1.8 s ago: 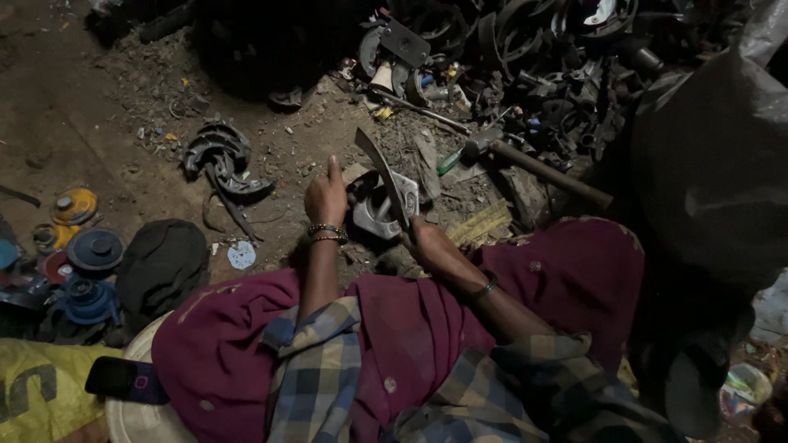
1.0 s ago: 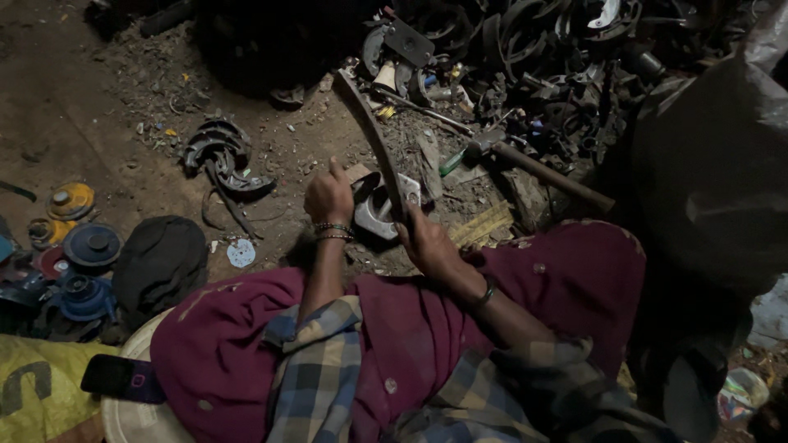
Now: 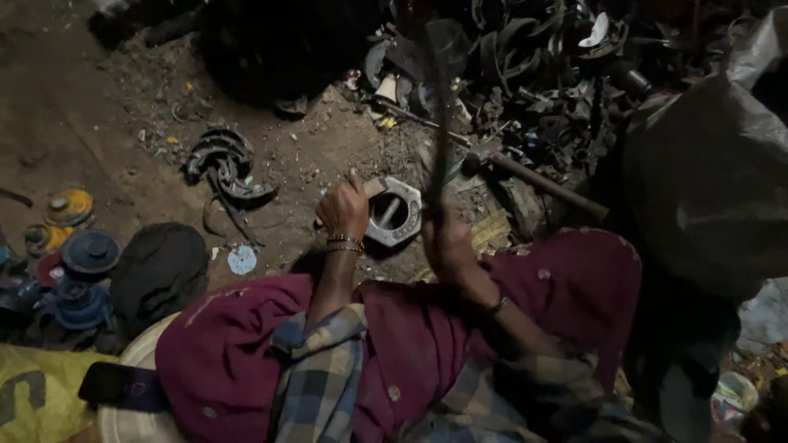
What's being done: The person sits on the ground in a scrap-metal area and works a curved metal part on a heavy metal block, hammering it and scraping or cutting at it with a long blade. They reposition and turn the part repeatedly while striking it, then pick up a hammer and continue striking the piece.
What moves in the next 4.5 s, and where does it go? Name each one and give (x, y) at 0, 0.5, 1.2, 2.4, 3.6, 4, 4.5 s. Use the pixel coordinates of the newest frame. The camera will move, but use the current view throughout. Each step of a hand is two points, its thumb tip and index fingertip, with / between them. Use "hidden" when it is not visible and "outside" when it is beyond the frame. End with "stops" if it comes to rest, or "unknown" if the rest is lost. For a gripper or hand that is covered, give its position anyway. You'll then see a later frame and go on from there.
long curved metal blade: (442, 133) (443, 116) (420, 156) (393, 151) (411, 167) (399, 175) (463, 104)
curved metal brake shoe: (366, 192) (365, 192) (364, 180) (364, 193) (381, 203) (376, 196) (376, 196)
left hand: (356, 171)/(352, 204) (357, 169)/(352, 198) (360, 162)/(356, 195) (373, 206)/(375, 211) (386, 216)/(378, 202) (377, 209)/(372, 178) (377, 204)/(371, 195)
right hand: (427, 223)/(435, 209) (429, 217)/(435, 197) (417, 218)/(427, 211) (413, 225)/(416, 214) (419, 223)/(427, 213) (418, 229)/(422, 222) (434, 205)/(442, 184)

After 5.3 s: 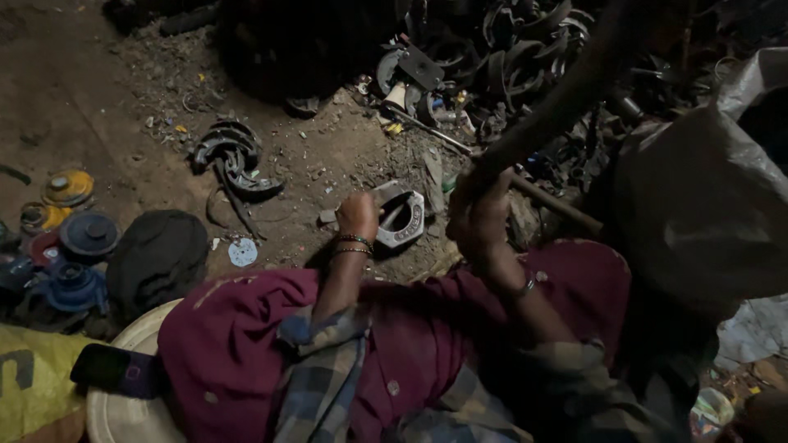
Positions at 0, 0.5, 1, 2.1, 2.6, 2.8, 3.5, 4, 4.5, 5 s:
long curved metal blade: (560, 105) (499, 103) (452, 140) (419, 188) (517, 144) (442, 150) (447, 126) (430, 168) (407, 187) (494, 127)
left hand: (382, 205)/(373, 205) (377, 194)/(374, 201) (363, 199)/(365, 204) (371, 205)/(366, 215) (381, 206)/(374, 208) (382, 201)/(374, 206) (382, 196)/(380, 204) (370, 199)/(370, 201) (384, 206)/(377, 204) (381, 204)/(377, 208)
right hand: (476, 180)/(465, 183) (456, 192)/(467, 176) (449, 209)/(454, 197) (429, 227)/(434, 217) (457, 200)/(450, 204) (445, 213)/(453, 207) (449, 209)/(461, 200) (443, 221)/(450, 210) (438, 226)/(438, 209) (449, 208)/(459, 185)

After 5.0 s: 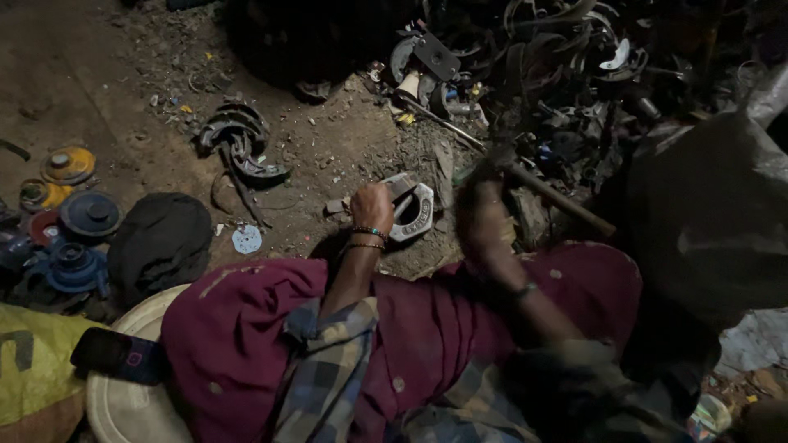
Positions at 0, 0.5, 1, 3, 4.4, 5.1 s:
long curved metal blade: (511, 123) (625, 116) (579, 116) (429, 149) (488, 97) (574, 100)
right hand: (460, 204)/(471, 181) (487, 176)/(491, 174) (499, 179)/(516, 167) (450, 215)/(449, 199) (473, 190)/(489, 168) (480, 179)/(488, 167)

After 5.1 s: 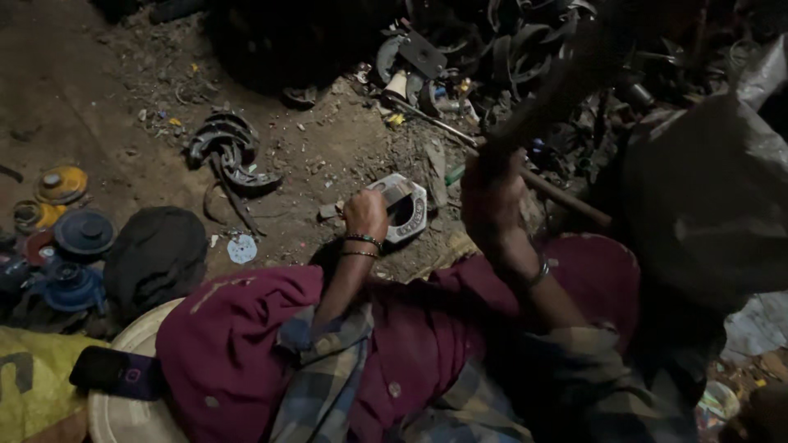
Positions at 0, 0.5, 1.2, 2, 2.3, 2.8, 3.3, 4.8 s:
long curved metal blade: (560, 92) (500, 98) (594, 101) (420, 176) (535, 85) (516, 93) (453, 101) (421, 178)
left hand: (375, 197)/(376, 205) (374, 200)/(374, 206) (376, 196)/(377, 204) (371, 197)/(372, 202) (375, 197)/(377, 204) (379, 197)/(380, 204) (382, 201)/(382, 207) (380, 219)/(372, 213)
right hand: (471, 177)/(479, 164) (467, 180)/(477, 165) (470, 184)/(486, 164) (432, 215)/(434, 196) (470, 174)/(489, 157) (473, 176)/(490, 159) (454, 185)/(466, 175) (422, 227)/(430, 228)

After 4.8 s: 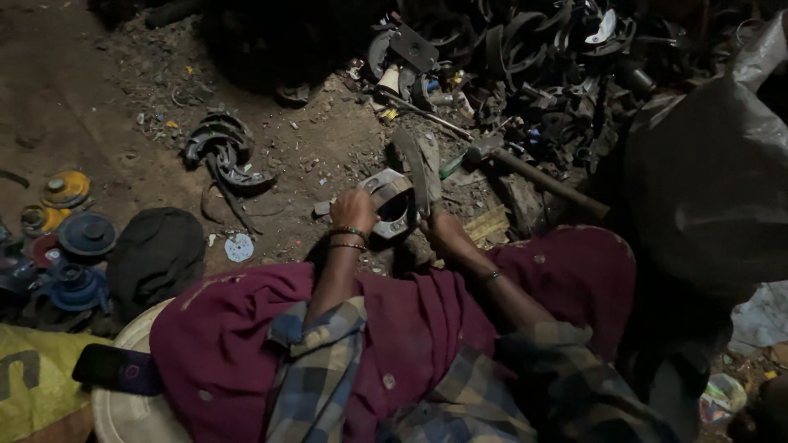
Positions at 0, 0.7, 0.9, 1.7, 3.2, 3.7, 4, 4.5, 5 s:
long curved metal blade: (416, 172) (419, 165) (415, 167) (381, 169) (442, 153) (451, 152) (419, 140) (454, 139) (468, 171)
curved metal brake shoe: (383, 193) (349, 173) (357, 177) (363, 186) (363, 181) stops
left hand: (376, 215)/(367, 209) (364, 165)/(354, 170) (355, 154)/(351, 176) (353, 157)/(347, 186) (347, 161)/(344, 189) (335, 158)/(336, 182) (337, 157)/(337, 183) (340, 156)/(341, 187) (346, 158)/(346, 188)
right hand: (418, 222)/(427, 223) (417, 217)/(425, 215) (414, 218)/(422, 219) (419, 226)/(416, 208) (418, 219)/(424, 202) (424, 221)/(429, 207) (431, 223)/(437, 209) (432, 219)/(442, 210) (427, 221)/(432, 218)

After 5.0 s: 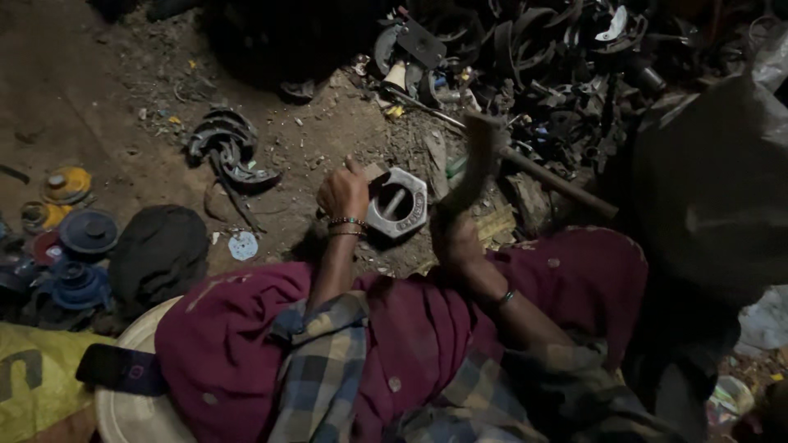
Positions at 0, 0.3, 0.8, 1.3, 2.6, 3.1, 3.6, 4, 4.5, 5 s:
long curved metal blade: (475, 170) (416, 153) (449, 121) (456, 130) (409, 157) (406, 145) (402, 150) (415, 139) (405, 158) (415, 139)
curved metal brake shoe: (368, 176) (369, 178) (372, 178) (369, 177) (370, 177) (382, 172) stops
left hand: (351, 156)/(351, 186) (354, 158)/(352, 188) (356, 159)/(354, 187) (354, 158)/(352, 186) (389, 199)/(372, 192) (387, 192)/(387, 187) (400, 197)/(394, 192) (400, 197)/(395, 189) (398, 196)/(393, 191) (399, 198)/(391, 196)
right hand: (433, 220)/(438, 217) (433, 223)/(440, 206) (437, 218)/(449, 205) (435, 215)/(443, 207) (417, 217)/(429, 197) (425, 213)/(431, 200) (427, 212)/(432, 203) (431, 209)/(436, 197) stops

